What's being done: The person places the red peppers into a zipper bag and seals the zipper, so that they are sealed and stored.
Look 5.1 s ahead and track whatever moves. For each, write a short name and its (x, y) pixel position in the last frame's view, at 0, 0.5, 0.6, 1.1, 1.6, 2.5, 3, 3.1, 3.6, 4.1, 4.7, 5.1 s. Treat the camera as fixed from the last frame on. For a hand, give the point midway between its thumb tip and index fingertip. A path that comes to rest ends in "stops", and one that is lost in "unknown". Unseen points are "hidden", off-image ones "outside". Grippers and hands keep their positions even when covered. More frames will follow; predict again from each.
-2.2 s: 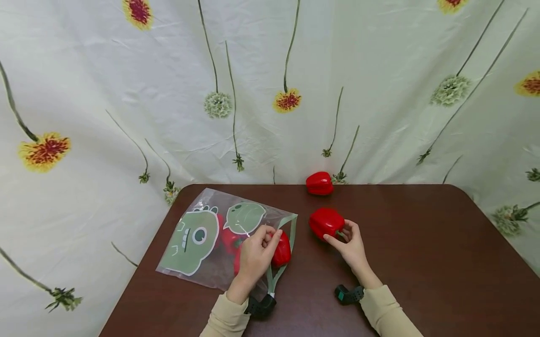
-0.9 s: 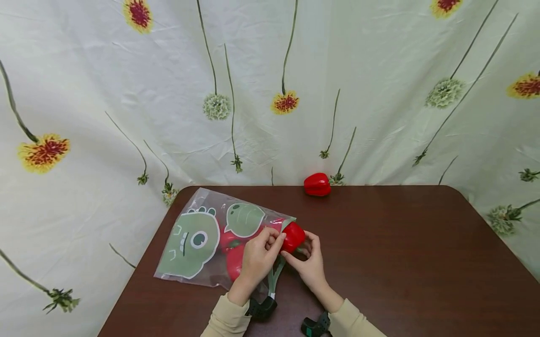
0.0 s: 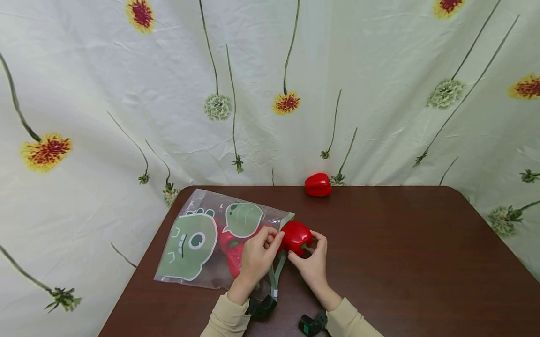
clear zipper bag with green monster print: (223, 241) (220, 244) (221, 243) (225, 243) (222, 244) (216, 250) (216, 250) stops
red bell pepper: (295, 237) (283, 238) (283, 237) (283, 233) (280, 233) (280, 238) stops
right hand: (289, 241) (278, 242) (278, 241) (280, 237) (276, 238) (286, 235) (308, 214) (312, 209) (316, 195) (314, 190) (314, 185) (307, 189)

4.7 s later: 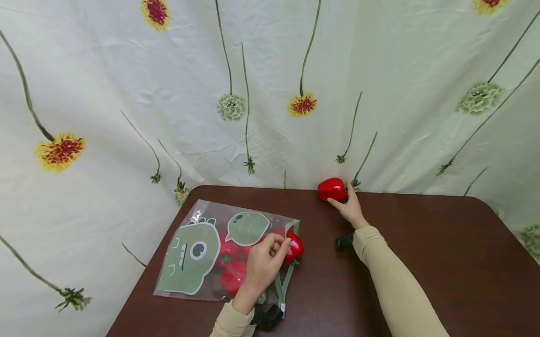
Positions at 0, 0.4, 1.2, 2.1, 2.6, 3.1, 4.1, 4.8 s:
clear zipper bag with green monster print: (226, 252) (226, 251) (225, 253) (224, 254) (224, 253) (227, 252) (235, 237) (241, 232)
red bell pepper: (292, 246) (292, 246) (292, 246) (292, 246) (280, 257) hidden hidden hidden
red bell pepper: (332, 190) (325, 193) (319, 205) (319, 243) (310, 257) (298, 267) (291, 265) (288, 261)
right hand: (328, 189) (321, 193) (317, 206) (316, 240) (307, 252) (292, 260) (276, 262) (277, 256)

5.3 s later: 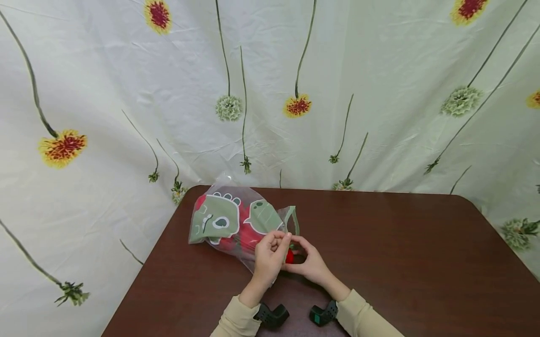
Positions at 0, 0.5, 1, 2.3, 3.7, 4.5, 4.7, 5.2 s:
clear zipper bag with green monster print: (242, 226) (240, 228) (239, 229) (244, 228) (268, 225) stops
left hand: (279, 238) (276, 236) (264, 233) (249, 235) (246, 253) (249, 277) (250, 276) (252, 273)
right hand: (273, 251) (274, 250) (284, 241) (292, 211) (319, 229) (305, 253) (296, 260) (266, 276)

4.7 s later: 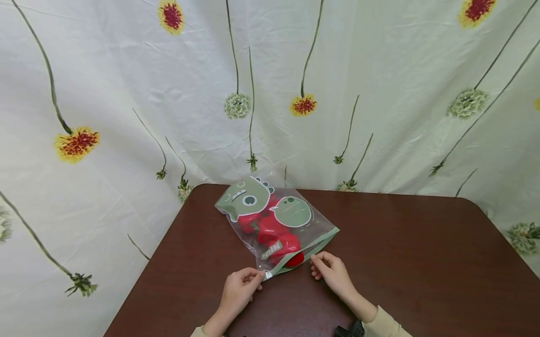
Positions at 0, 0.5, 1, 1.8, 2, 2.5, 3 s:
red bell pepper: (288, 250) (288, 250) (288, 250) (288, 250) (301, 242) (300, 228) (300, 227)
right hand: (300, 259) (270, 274) (264, 272) (264, 270) (272, 263) (289, 246) (313, 230)

